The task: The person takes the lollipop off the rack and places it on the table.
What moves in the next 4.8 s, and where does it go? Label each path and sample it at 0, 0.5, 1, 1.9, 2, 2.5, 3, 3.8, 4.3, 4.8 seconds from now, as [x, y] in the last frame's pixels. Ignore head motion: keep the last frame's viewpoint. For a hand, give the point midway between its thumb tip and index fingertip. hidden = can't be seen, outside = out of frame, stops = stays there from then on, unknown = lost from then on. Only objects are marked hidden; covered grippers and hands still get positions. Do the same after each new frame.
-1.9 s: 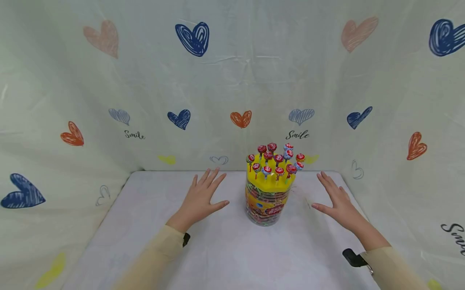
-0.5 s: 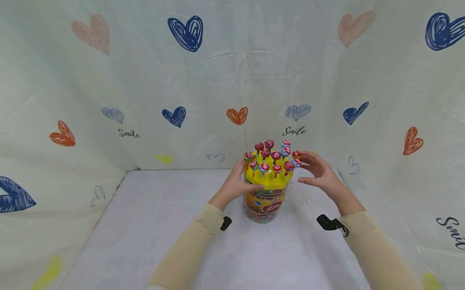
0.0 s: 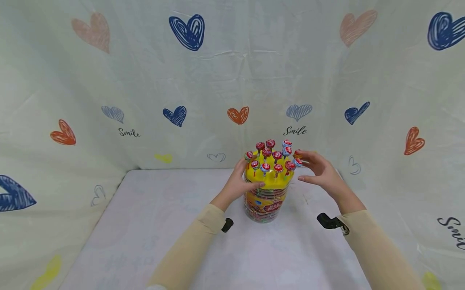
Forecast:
orange lollipop: [297, 155] [301, 151] [317, 159] [301, 196] [300, 197] [294, 203] stops
right hand: [296, 165] [302, 159] [316, 167] [299, 199] [298, 201] [292, 205] [290, 207] [289, 207] [293, 202] [300, 184]

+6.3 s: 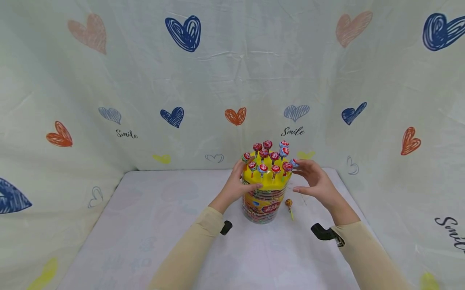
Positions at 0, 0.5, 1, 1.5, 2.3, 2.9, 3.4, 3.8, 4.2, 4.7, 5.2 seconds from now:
blue lollipop: [294, 164] [306, 159] [308, 170] [305, 184] [300, 202] stops
right hand: [293, 175] [302, 170] [307, 178] [303, 189] [298, 204] [296, 206] [295, 207] [295, 207] [301, 199] [299, 190] [296, 181]

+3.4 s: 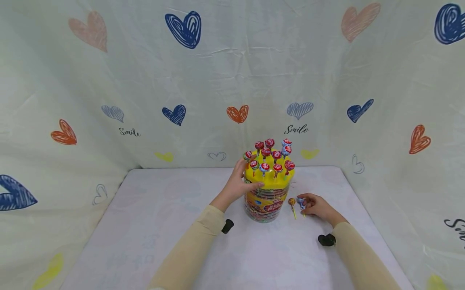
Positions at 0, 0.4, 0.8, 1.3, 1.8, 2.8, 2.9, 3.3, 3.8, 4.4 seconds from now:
red lollipop: [290, 166] [290, 166] [290, 166] [290, 166] [290, 166] [290, 166] [288, 167] [287, 167] [288, 166] [305, 169]
right hand: [298, 206] [298, 206] [304, 199] [302, 189] [298, 180] [286, 177] [287, 177] [286, 175] [288, 168] [304, 173]

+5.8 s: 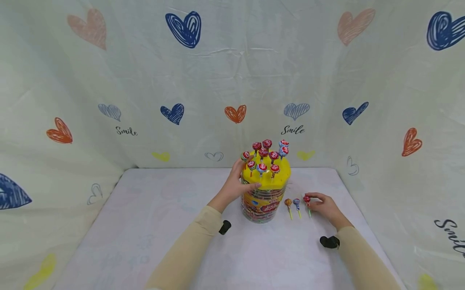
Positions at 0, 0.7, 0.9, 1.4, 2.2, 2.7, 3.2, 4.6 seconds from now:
right hand: [306, 202] [304, 202] [305, 202] [306, 203] [303, 204] [306, 200] [306, 182] [277, 180]

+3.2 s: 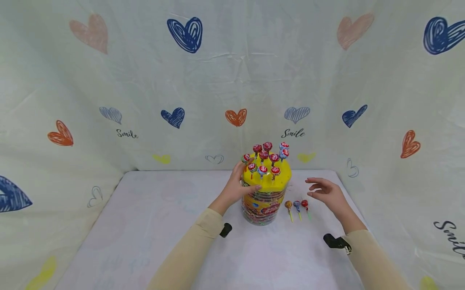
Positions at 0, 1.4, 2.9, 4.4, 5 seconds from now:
orange and red lollipop: [275, 172] [275, 172] [308, 186] [313, 202] [312, 202]
right hand: [307, 186] [277, 185] [307, 191] [313, 205] [312, 207]

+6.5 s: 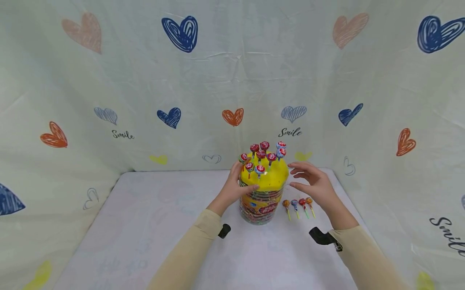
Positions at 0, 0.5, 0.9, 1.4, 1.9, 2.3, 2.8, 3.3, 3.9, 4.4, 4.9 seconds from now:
purple lollipop: [271, 158] [271, 158] [269, 160] [271, 159] [289, 165] [304, 183] [316, 191] [318, 199] stops
right hand: [290, 175] [274, 174] [269, 172] [270, 171] [287, 175] [302, 189] [315, 196] [316, 203] stops

